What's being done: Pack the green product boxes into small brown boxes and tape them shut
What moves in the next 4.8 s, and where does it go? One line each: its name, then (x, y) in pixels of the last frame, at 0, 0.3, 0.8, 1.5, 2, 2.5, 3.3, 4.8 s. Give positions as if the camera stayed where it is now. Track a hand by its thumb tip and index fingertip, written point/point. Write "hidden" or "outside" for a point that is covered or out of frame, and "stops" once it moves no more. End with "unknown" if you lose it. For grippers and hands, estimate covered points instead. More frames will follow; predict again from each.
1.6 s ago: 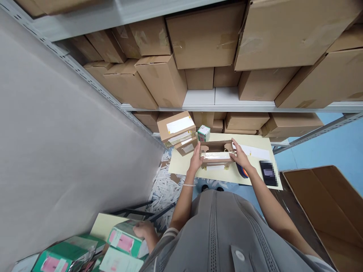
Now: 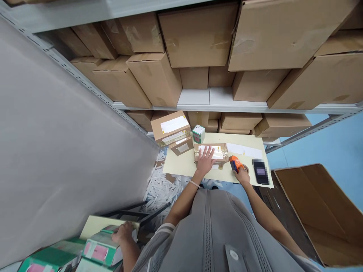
orange and blue tape dispenser: (237, 165) (236, 164) (236, 147) (217, 150) (217, 150) (214, 150) (210, 152) (220, 150)
roll of yellowish clear tape: (244, 169) (244, 169) (235, 155) (222, 156) (221, 156) (219, 157) (217, 158) (229, 157)
right hand: (233, 168)/(236, 167) (234, 167)/(236, 167) (243, 146)/(242, 153) (222, 143)/(229, 151) (222, 144)/(226, 152) (218, 144)/(223, 152) (215, 145)/(220, 153) (221, 145)/(226, 152)

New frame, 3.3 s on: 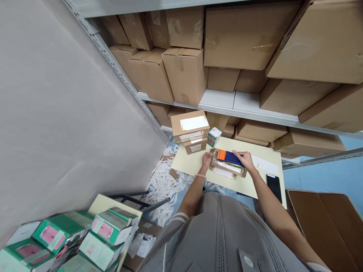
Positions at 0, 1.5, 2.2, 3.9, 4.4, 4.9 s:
small brown cardboard box: (227, 167) (229, 168) (226, 168) (218, 163) (218, 164) (215, 164)
orange and blue tape dispenser: (230, 158) (241, 157) (257, 166) (267, 170) (257, 173) (265, 173)
roll of yellowish clear tape: (233, 165) (244, 166) (251, 174) (239, 163) stops
left hand: (214, 152)/(212, 156) (214, 173)/(220, 152) (208, 173)/(214, 153) (215, 170)/(220, 153) (215, 170)/(220, 153) (212, 169)/(218, 153)
right hand: (233, 152)/(235, 160) (238, 152)/(242, 161) (255, 161)/(258, 167) (265, 171)/(260, 178) (251, 175)/(254, 171) (242, 167)/(240, 164)

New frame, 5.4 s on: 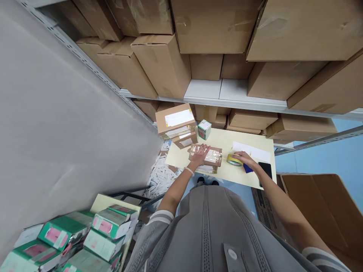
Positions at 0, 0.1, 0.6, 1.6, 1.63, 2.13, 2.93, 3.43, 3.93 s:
orange and blue tape dispenser: (247, 166) (247, 166) (247, 166) (239, 155) (238, 156) (239, 160) (246, 163) (272, 166) (264, 153)
roll of yellowish clear tape: (234, 159) (234, 159) (225, 158) hidden hidden hidden hidden hidden (233, 165)
left hand: (203, 163)/(209, 148) (203, 163)/(209, 148) (203, 163)/(209, 147) (233, 165)/(230, 152) (235, 166)/(233, 153) (231, 159)/(230, 156) (241, 162)/(238, 164) (242, 166)/(242, 157) (226, 162)/(232, 162)
right hand: (231, 156)/(239, 160) (228, 156)/(237, 159) (222, 156)/(223, 155) (241, 164)/(239, 159) (240, 164)/(237, 158) (242, 169)/(238, 163) (248, 160)/(243, 164) (274, 164)/(270, 166) (265, 154)/(262, 157)

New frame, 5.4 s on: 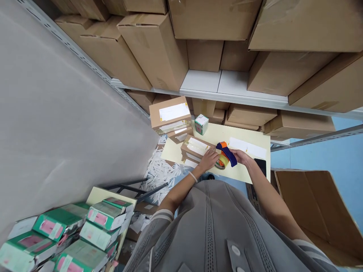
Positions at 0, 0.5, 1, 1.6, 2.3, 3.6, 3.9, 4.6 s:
small brown cardboard box: (197, 151) (197, 151) (197, 151) (197, 151) (197, 151) (197, 151) (192, 158) (193, 156)
orange and blue tape dispenser: (226, 153) (227, 153) (225, 152) (220, 154) (219, 156) (214, 159) (222, 162) (240, 169)
roll of yellowish clear tape: (222, 161) (223, 160) (223, 160) (220, 160) (219, 162) (213, 165) (222, 168) (243, 174)
left hand: (217, 159)/(219, 159) (218, 159)/(219, 160) (220, 157)/(221, 157) (217, 153)/(212, 150) (218, 156)/(213, 145) (213, 158)/(208, 145) (206, 170)/(208, 148) (198, 163)/(205, 149)
right hand: (227, 148)/(225, 151) (229, 150)/(229, 151) (224, 148)/(225, 149) (222, 145)/(222, 151) (223, 147)/(224, 151) (213, 152)/(211, 157) unknown

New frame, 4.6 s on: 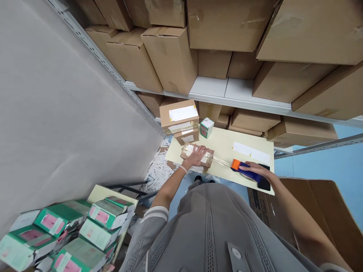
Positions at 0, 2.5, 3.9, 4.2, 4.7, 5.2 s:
small brown cardboard box: (197, 157) (207, 155) (210, 157) (217, 150) (215, 153) (215, 153)
left hand: (202, 165)/(209, 150) (212, 164)/(217, 152) (185, 149)/(198, 151) (185, 146)/(197, 147) (204, 152)/(205, 150) (206, 159)/(210, 156)
right hand: (238, 167)/(241, 169) (238, 167)/(243, 171) (234, 151)/(221, 152) (254, 155)/(240, 148) (230, 156)/(230, 154) (233, 157)/(235, 154)

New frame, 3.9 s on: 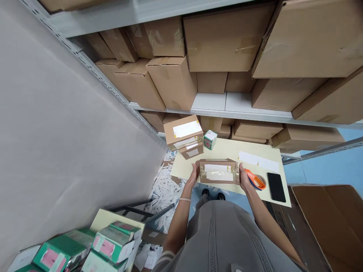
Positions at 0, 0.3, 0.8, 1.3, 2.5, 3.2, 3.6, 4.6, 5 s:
small brown cardboard box: (219, 172) (225, 164) (222, 166) (223, 165) (223, 169) (195, 184) (140, 231) outside outside
left hand: (192, 164)/(205, 165) (192, 162)/(204, 161) (212, 166)/(212, 164) (214, 173)/(217, 169) (216, 178)/(210, 166) (196, 203)/(179, 190) outside unknown
right hand: (242, 162)/(228, 164) (264, 166)/(247, 158) (239, 168)/(238, 166) (242, 169)/(243, 165) (238, 174)/(239, 164) unknown

